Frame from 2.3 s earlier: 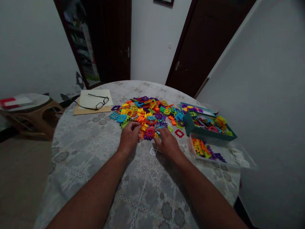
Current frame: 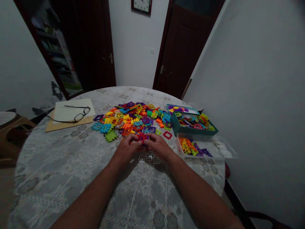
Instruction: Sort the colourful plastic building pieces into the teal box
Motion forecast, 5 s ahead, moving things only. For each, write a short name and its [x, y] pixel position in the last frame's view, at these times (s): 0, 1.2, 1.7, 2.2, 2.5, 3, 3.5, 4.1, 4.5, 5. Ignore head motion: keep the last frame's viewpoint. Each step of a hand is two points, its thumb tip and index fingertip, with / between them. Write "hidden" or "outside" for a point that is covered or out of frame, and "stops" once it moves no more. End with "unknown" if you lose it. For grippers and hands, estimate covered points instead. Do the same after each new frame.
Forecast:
red square building piece: [142, 137] [136, 142] [136, 139] [135, 139] [137, 142] hidden hidden hidden hidden hidden
light blue square grid piece: [147, 130] [147, 130] [147, 130] [146, 136] [147, 137] [144, 145] [139, 145] hidden hidden hidden
purple square building piece: [152, 129] [152, 129] [152, 129] [152, 129] [152, 129] [152, 129] [151, 135] [140, 144] stops
left hand: [143, 141]/[138, 142] [138, 138]/[136, 137] [136, 139]/[134, 138] [135, 141]/[134, 137] [138, 143]/[137, 140] [143, 145]/[143, 142] [138, 144]/[137, 141] [141, 147]/[142, 141] [138, 145]/[138, 141] [138, 144]/[137, 142]
right hand: [143, 141]/[142, 137] [186, 104]/[185, 101] [159, 127]/[156, 124] [147, 139]/[148, 132] [147, 144]/[146, 136] [143, 152]/[139, 138] [151, 140]/[152, 131] [140, 152]/[137, 138] [151, 142]/[150, 131] [154, 139]/[149, 131]

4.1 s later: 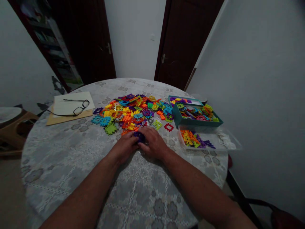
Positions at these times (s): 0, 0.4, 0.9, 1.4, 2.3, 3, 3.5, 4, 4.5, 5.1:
purple square building piece: [139, 137] [137, 137] [138, 138] [136, 146] [139, 144] [137, 144] hidden hidden hidden hidden
grey solid square piece: hidden [152, 129] [152, 127] [136, 136] [139, 138] [138, 138] [138, 136] [138, 136] [138, 136] [142, 137]
lime green narrow piece: [158, 125] [158, 125] [158, 125] [158, 125] [155, 130] [157, 126] [188, 122] [195, 131] [195, 131] hidden
lime green branched piece: [156, 127] [156, 127] [156, 127] [156, 127] [156, 127] [156, 127] [156, 127] [157, 130] [163, 129] [179, 121]
left hand: [141, 139]/[142, 134] [138, 138]/[137, 134] [137, 137]/[137, 134] [140, 139]/[141, 134] [138, 140]/[137, 132] [138, 140]/[136, 133] [137, 140]/[133, 133] unknown
right hand: [140, 144]/[137, 131] [151, 135]/[150, 124] [154, 131]/[149, 124] [141, 144]/[136, 130] [154, 135]/[156, 132] [159, 129]/[158, 125] [192, 124]/[188, 121] [161, 130]/[160, 127] [165, 130]/[160, 126] [180, 124]/[177, 121]

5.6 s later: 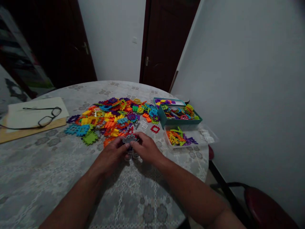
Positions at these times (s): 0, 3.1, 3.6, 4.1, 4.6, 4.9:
left hand: [132, 143]/[131, 141] [109, 143]/[109, 134] [114, 143]/[113, 135] [128, 153]/[125, 150] [128, 146]/[124, 150] [126, 143]/[125, 148]
right hand: [132, 142]/[130, 137] [149, 161]/[143, 156] [121, 132]/[122, 123] [130, 147]/[128, 139] [140, 138]/[136, 135] [140, 138]/[137, 136]

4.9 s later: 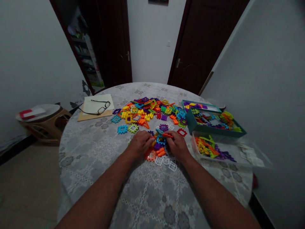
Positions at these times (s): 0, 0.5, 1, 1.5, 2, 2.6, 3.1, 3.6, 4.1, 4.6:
orange square frame piece: hidden [146, 130] [150, 132] [155, 138] [149, 134] [154, 139] hidden hidden hidden hidden
red-orange square frame piece: [167, 135] [171, 131] [165, 136] [158, 141] [150, 137] hidden hidden hidden hidden hidden
grey square frame piece: hidden [170, 145] [171, 147] [171, 148] [171, 150] [157, 144] [146, 135] [147, 136] hidden hidden
light blue square frame piece: hidden [161, 140] [161, 140] [161, 140] [161, 140] [161, 140] [161, 140] [163, 133] [153, 138] [148, 135]
left hand: [154, 138]/[152, 143] [144, 127]/[147, 128] [149, 130]/[152, 131] [158, 137]/[157, 136] [149, 132]/[149, 130] [153, 133]/[157, 136] [144, 129]/[146, 129] [147, 130]/[149, 131] [156, 142]/[156, 137] [150, 136]/[150, 132]
right hand: [167, 136]/[163, 134] [175, 130]/[169, 130] unknown

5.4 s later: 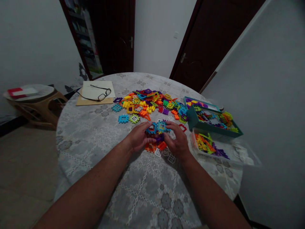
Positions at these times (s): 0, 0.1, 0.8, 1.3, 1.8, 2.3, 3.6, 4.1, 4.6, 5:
light blue square lattice piece: [162, 127] [158, 129] [151, 128] [151, 128] [152, 128] [151, 124] hidden hidden hidden hidden
purple square lattice piece: hidden [165, 123] [165, 124] [166, 125] [162, 125] [158, 126] [221, 114] hidden hidden hidden
left hand: [153, 123]/[155, 125] [155, 124]/[156, 126] [153, 124]/[152, 124] [151, 125]/[152, 125] [152, 123]/[154, 125] [157, 122]/[156, 125] [161, 126]/[155, 121] [161, 128]/[157, 124] [159, 125]/[154, 121] [155, 122]/[151, 121]
right hand: [166, 133]/[165, 128] [162, 136]/[160, 128] [168, 130]/[166, 123] [168, 128]/[168, 125] [165, 131]/[167, 122] [156, 136]/[156, 125] [218, 116]/[219, 111] unknown

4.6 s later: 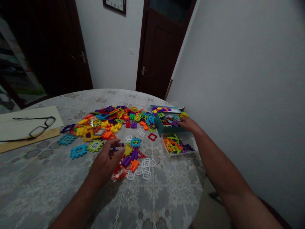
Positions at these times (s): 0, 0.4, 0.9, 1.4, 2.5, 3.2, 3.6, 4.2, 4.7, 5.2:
orange square piece with white insert: [119, 174] [119, 174] [119, 174] [119, 174] [118, 173] [108, 146] [109, 148] [112, 150] [117, 151] hidden
purple ridged piece: [126, 161] [126, 161] [126, 161] [126, 161] [126, 161] [126, 161] [126, 161] [126, 161] [129, 157] [132, 154]
left hand: [124, 147]/[120, 143] [120, 145]/[116, 144] [116, 146]/[116, 146] [107, 148]/[110, 146] [109, 149]/[111, 147] [109, 146]/[106, 148] [113, 148]/[110, 147] [114, 151]/[113, 145] [123, 154]/[122, 148] [122, 156]/[121, 147]
right hand: [178, 123]/[179, 125] [175, 122]/[175, 118] [175, 121]/[175, 117] [125, 167]/[122, 163] [122, 169]/[122, 171] [130, 150]/[128, 144] [133, 148]/[132, 149] [135, 151]/[132, 152] [131, 149]/[132, 147] [137, 146]/[136, 146]

